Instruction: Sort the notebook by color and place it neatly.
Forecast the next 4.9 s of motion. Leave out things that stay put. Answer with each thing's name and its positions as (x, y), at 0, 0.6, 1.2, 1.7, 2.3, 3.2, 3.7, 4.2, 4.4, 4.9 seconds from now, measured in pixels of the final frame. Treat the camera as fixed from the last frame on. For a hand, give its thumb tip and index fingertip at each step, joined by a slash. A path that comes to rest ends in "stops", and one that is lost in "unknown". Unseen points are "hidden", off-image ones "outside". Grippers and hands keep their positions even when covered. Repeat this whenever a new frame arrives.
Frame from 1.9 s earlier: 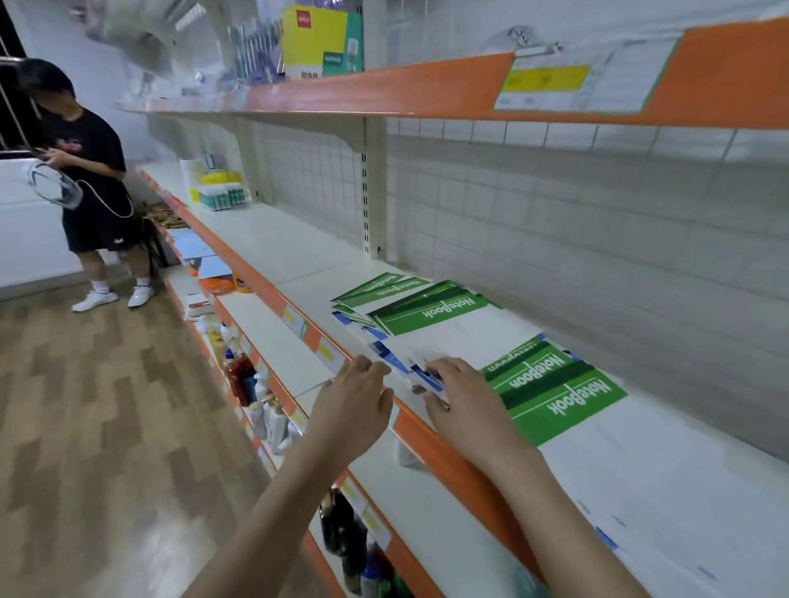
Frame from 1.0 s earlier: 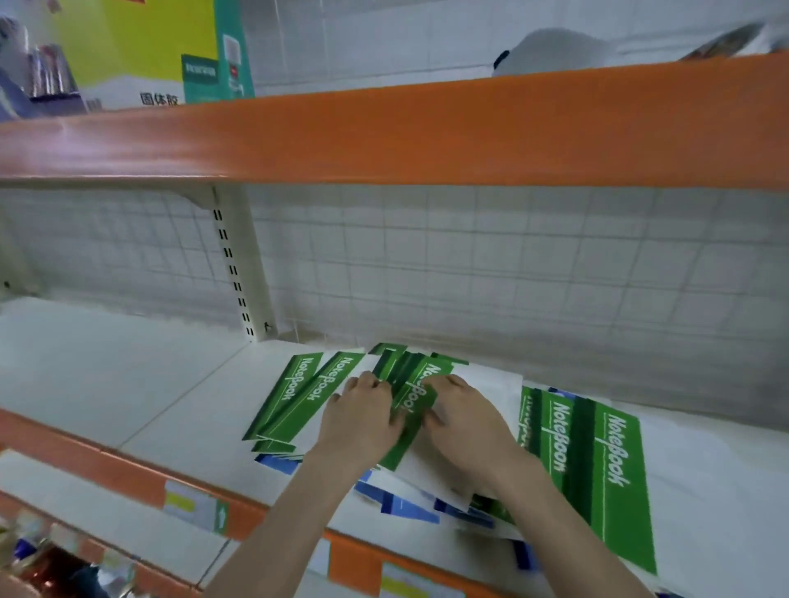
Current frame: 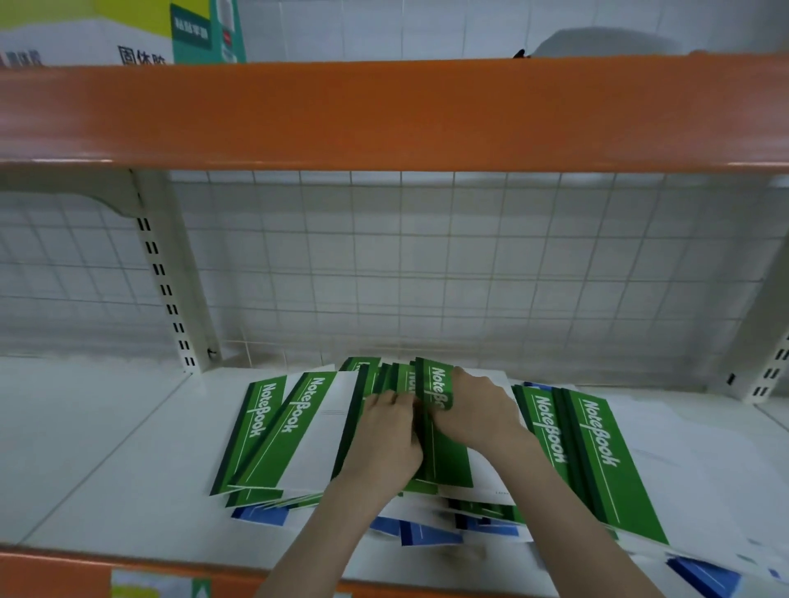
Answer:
bunch of green and white notebooks: (462, 425) (449, 427) (459, 428) (467, 433) (472, 434) (436, 426) (416, 375) (424, 370) (423, 369) (482, 394)
left hand: (407, 421)/(421, 394) (389, 393)/(408, 363) (392, 405)/(406, 381) (400, 409)/(432, 385) (440, 421)/(423, 386) (404, 372)/(394, 372) (372, 374)/(365, 345) (405, 355)/(398, 337) (408, 369)/(395, 356) (441, 353)/(451, 362)
right hand: (426, 402)/(446, 390) (434, 380)/(431, 357) (441, 384)/(445, 337) (416, 392)/(434, 348) (443, 382)/(429, 353) (404, 382)/(405, 346) (463, 380)/(468, 375) (459, 359)/(459, 347) (461, 370)/(461, 355) (530, 371)/(524, 395)

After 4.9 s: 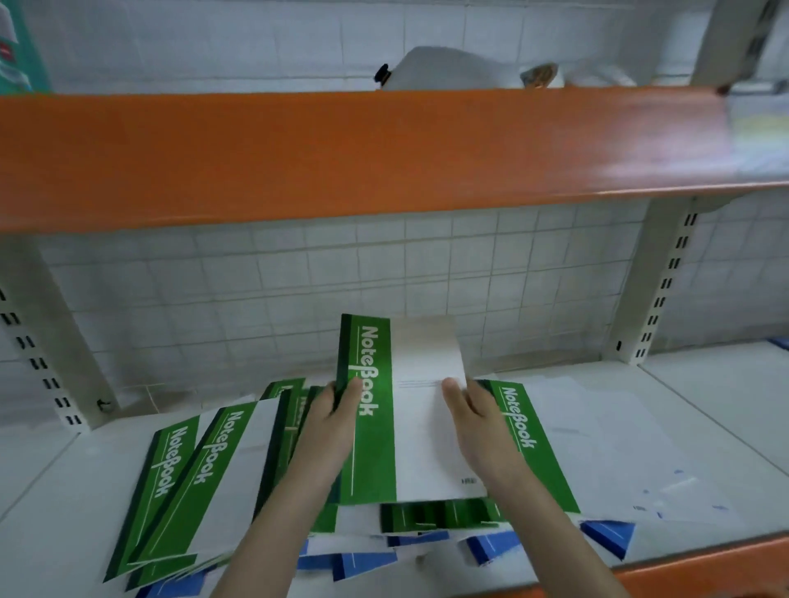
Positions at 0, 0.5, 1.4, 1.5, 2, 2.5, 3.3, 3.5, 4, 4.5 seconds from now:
bunch of green and white notebooks: (402, 407) (586, 411) outside outside outside outside outside outside outside outside
left hand: (359, 370)/(370, 378) (531, 368)/(526, 377) outside outside outside outside outside outside outside outside
right hand: (447, 375)/(444, 399) (646, 390)/(626, 404) outside outside outside outside outside outside outside outside

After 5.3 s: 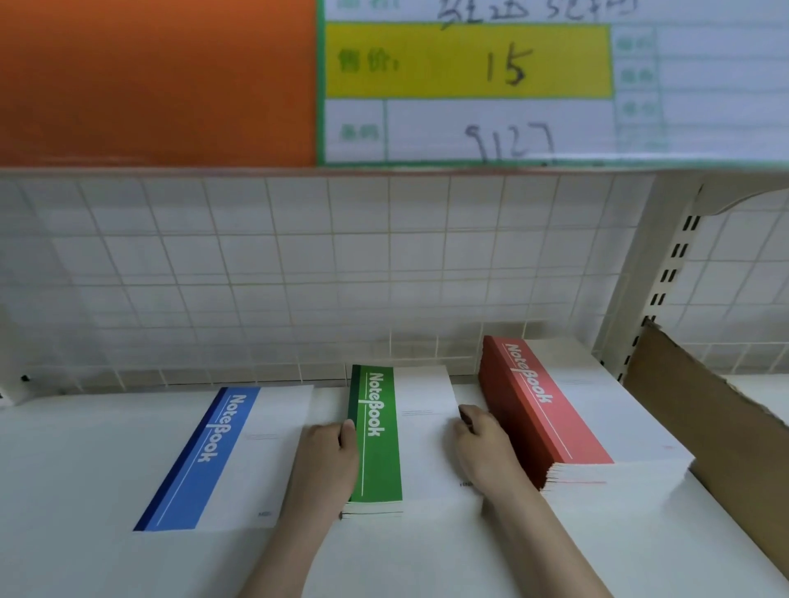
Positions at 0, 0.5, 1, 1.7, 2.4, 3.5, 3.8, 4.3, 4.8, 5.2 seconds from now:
bunch of green and white notebooks: (408, 432) (406, 433) (410, 431) (419, 397) stops
left hand: (344, 417)/(343, 457) (346, 420)/(349, 456) (345, 417)/(354, 450) (210, 445)/(206, 425) outside outside outside outside outside outside
right hand: (460, 415)/(451, 417) (436, 426)/(445, 421) (436, 425)/(458, 399) (304, 423)/(304, 393) outside outside outside outside outside outside

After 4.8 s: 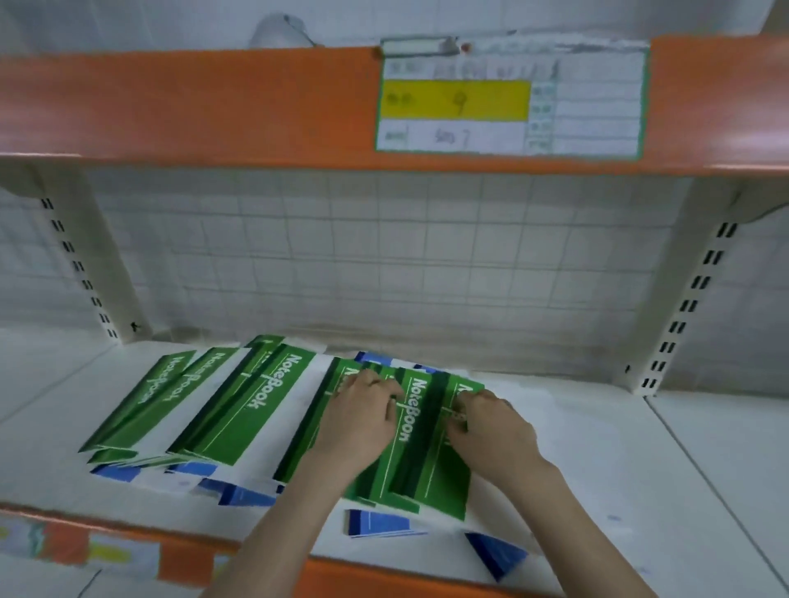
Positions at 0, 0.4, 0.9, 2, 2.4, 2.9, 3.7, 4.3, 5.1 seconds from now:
bunch of green and white notebooks: (462, 441) (463, 448) (472, 453) (481, 458) (456, 453) (451, 448) (432, 443) (411, 440) (411, 362)
left hand: (394, 395)/(408, 380) (406, 402)/(424, 390) (408, 404)/(425, 396) (388, 403)/(407, 385) (385, 401)/(406, 379) (377, 393)/(395, 371) (351, 387)/(364, 367) (371, 384)/(377, 399) (356, 340)/(361, 315)
right hand: (446, 408)/(456, 419) (413, 417)/(443, 416) (419, 419)/(447, 421) (480, 395)/(484, 411) (425, 397)/(416, 339) (394, 402)/(405, 404) (375, 388)/(380, 403) (367, 377)/(375, 348) (454, 351)/(455, 384)

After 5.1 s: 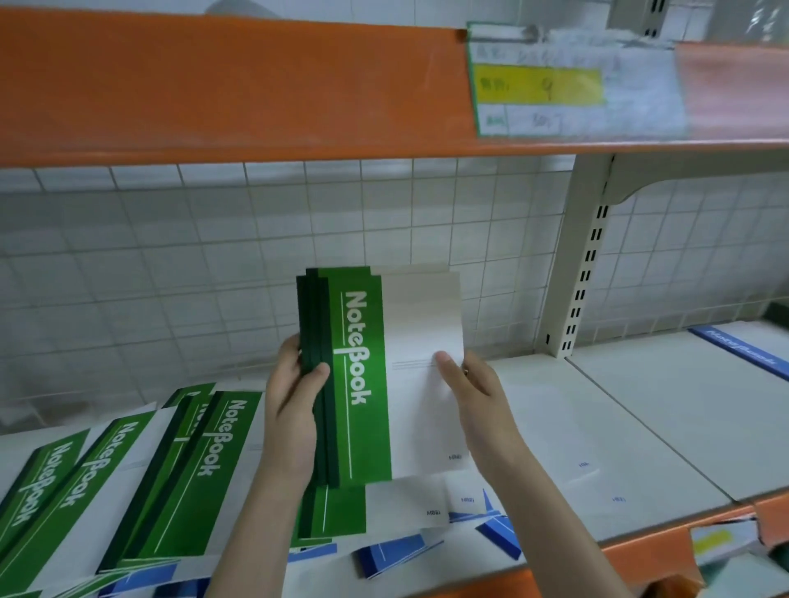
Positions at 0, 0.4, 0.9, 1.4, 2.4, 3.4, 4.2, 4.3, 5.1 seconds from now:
bunch of green and white notebooks: (385, 374) (373, 392) (371, 397) (444, 400) outside outside outside outside outside
left hand: (329, 364)/(332, 335) (365, 381)/(348, 372) (371, 423)/(352, 405) (406, 372)/(415, 389) outside outside outside outside outside
right hand: (432, 351)/(438, 383) (418, 370)/(417, 363) (417, 399)/(398, 383) (491, 376)/(500, 407) outside outside outside outside outside

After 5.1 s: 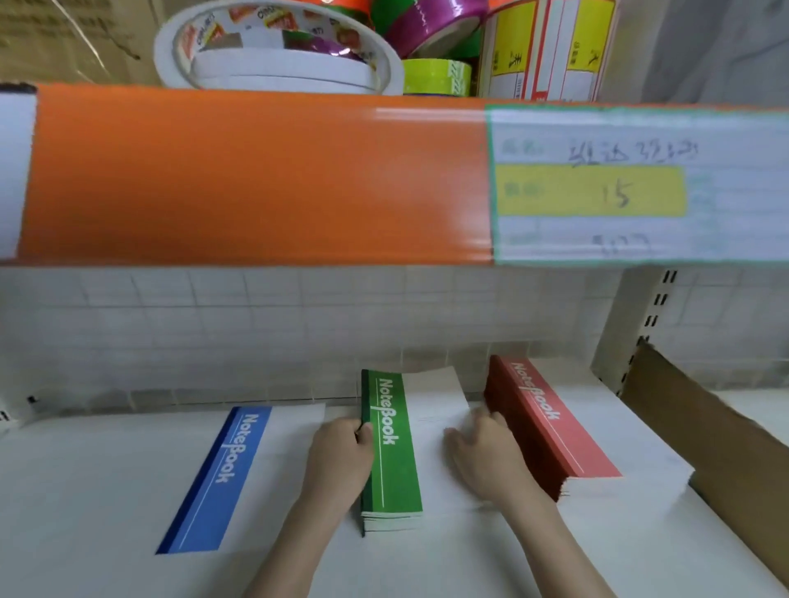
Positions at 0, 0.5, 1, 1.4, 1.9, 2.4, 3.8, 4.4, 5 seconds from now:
left hand: (364, 417)/(365, 451) (365, 423)/(370, 456) (363, 428)/(367, 466) (363, 425)/(375, 462) (290, 441)/(295, 422) outside/(9, 520) outside outside outside
right hand: (452, 420)/(467, 414) (449, 430)/(466, 430) (441, 431)/(455, 431) (441, 432)/(454, 441) (381, 423)/(393, 385) (106, 521)/(125, 473) outside outside outside

